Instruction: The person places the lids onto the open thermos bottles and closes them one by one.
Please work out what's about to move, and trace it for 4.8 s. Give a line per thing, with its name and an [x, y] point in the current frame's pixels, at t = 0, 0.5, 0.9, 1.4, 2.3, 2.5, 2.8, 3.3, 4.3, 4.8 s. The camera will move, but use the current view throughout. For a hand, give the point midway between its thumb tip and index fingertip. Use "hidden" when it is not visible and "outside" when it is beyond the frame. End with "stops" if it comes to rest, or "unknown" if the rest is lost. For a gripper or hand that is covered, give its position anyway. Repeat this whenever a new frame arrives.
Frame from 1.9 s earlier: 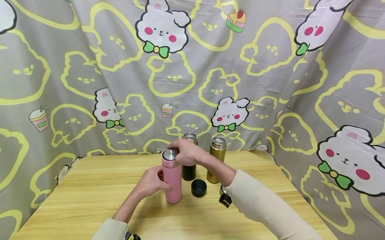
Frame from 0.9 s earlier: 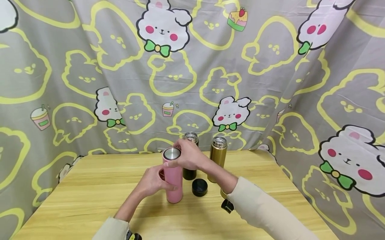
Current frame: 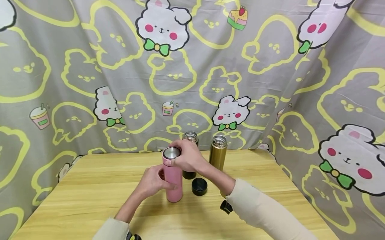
pink thermos bottle: [173, 183] [174, 183] [174, 183] [158, 176] [94, 172] stops
pink lid with steel top: [171, 155] [171, 156] [172, 156] [153, 150] [85, 147] stops
left hand: [174, 182] [174, 181] [174, 181] [158, 174] [92, 170] stops
right hand: [167, 155] [167, 156] [167, 156] [178, 154] [189, 169] [190, 170] [191, 173] [194, 174] [195, 185] [195, 188]

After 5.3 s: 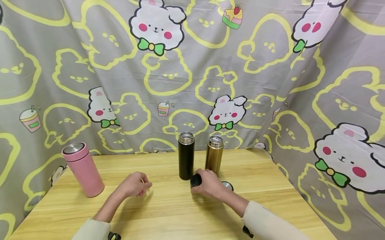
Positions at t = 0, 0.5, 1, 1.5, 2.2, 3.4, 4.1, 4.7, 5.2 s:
black thermos bottle: [186, 157] [186, 157] [186, 157] [186, 157] [186, 157] [182, 178] stops
black thermos lid: [197, 181] [202, 178] [204, 178] [205, 179] [203, 180] [204, 180] [204, 172] [201, 147] [189, 144]
left hand: [149, 188] [154, 177] [177, 154] [187, 155] [188, 156] [186, 179] stops
right hand: [194, 185] [199, 181] [201, 180] [202, 182] [200, 183] [201, 183] [201, 173] [200, 149] [186, 144]

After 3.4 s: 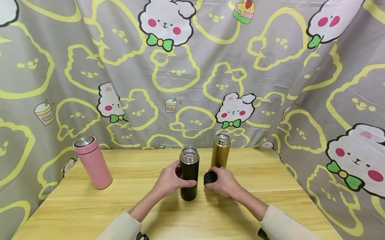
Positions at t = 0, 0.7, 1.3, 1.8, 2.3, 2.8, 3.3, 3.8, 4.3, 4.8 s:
black thermos lid: [211, 178] [210, 169] [209, 145] [197, 141] [189, 149] stops
right hand: [207, 180] [207, 171] [207, 146] [193, 142] [184, 149] [185, 152] [186, 149] stops

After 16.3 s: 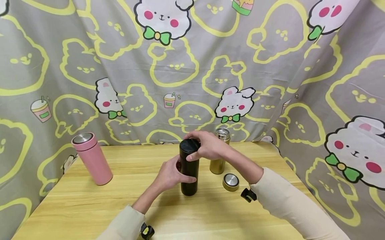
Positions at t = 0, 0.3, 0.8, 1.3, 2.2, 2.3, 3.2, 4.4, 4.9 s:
black thermos bottle: [189, 173] [189, 172] [189, 173] [170, 163] [125, 154] stops
black thermos lid: [189, 147] [189, 146] [189, 147] [168, 138] [119, 133] [117, 133] stops
left hand: [193, 171] [193, 171] [193, 171] [172, 161] [126, 153] [125, 152] [123, 153] [149, 174] [167, 174]
right hand: [185, 150] [184, 150] [188, 150] [190, 150] [196, 160] [196, 161] [195, 163] [222, 173] [226, 178]

